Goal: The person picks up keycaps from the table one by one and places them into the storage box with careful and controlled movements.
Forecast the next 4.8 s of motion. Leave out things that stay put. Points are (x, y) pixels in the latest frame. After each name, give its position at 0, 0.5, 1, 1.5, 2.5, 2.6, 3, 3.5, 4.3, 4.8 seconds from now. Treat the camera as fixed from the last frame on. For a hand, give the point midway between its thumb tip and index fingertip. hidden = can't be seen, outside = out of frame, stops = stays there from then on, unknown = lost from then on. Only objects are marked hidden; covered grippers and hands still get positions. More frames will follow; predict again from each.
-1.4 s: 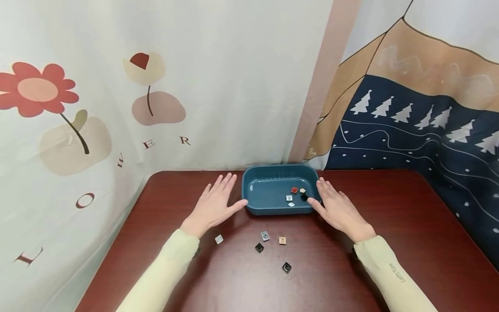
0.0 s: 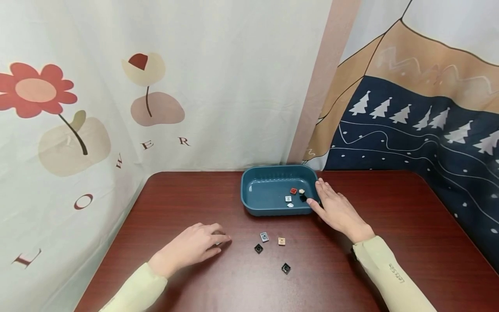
left hand: (218, 246) (213, 247) (217, 244) (229, 231) (258, 198) (259, 197) (258, 194) (260, 189) (265, 209) (264, 230)

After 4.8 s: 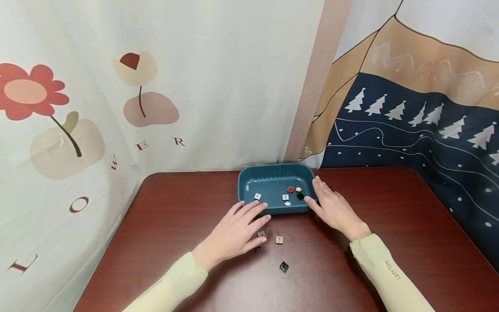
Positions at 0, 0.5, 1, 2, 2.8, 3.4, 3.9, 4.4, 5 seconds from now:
black keycap: (257, 249) hidden hidden hidden hidden hidden hidden (264, 190) (264, 189)
left hand: (261, 228) (262, 249) (256, 254) (250, 251) (256, 240) (256, 216) (258, 206) (260, 192) (261, 192)

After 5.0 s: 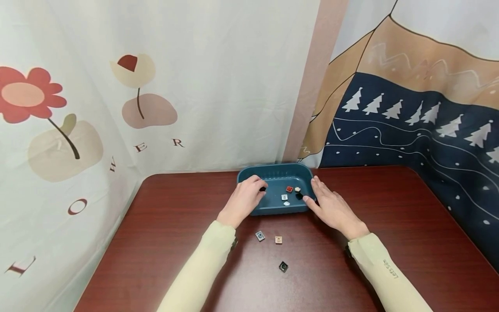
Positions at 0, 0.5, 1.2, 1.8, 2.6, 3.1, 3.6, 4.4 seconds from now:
black keycap: (263, 189) (263, 201) stops
left hand: (260, 192) (261, 189) (267, 196) (270, 223) (266, 239) (261, 241) (254, 242) (257, 239)

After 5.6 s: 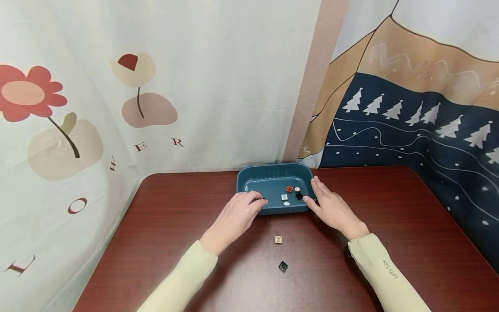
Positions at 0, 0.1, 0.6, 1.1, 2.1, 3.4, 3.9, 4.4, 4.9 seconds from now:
left hand: (257, 206) (257, 205) (256, 198) (252, 197) (274, 209) (283, 247) (274, 247) (269, 247) (266, 247)

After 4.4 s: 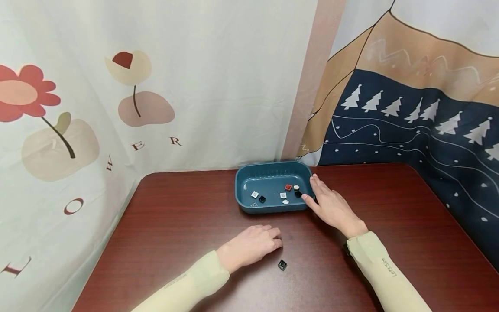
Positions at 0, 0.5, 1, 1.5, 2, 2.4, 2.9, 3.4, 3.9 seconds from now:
left hand: (268, 246) (265, 247) (262, 240) (262, 227) (261, 212) (263, 199) (266, 188) stops

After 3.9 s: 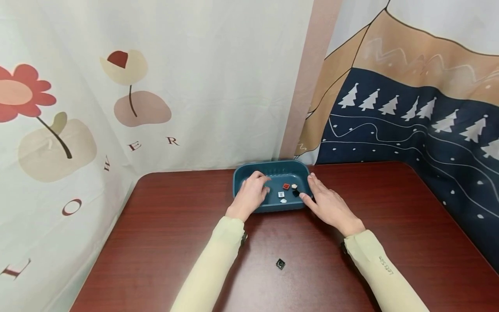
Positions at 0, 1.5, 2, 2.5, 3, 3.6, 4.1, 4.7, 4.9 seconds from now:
left hand: (263, 184) (282, 206) (290, 237) (291, 265) (281, 267) (270, 267) (268, 266) (263, 253) (263, 248)

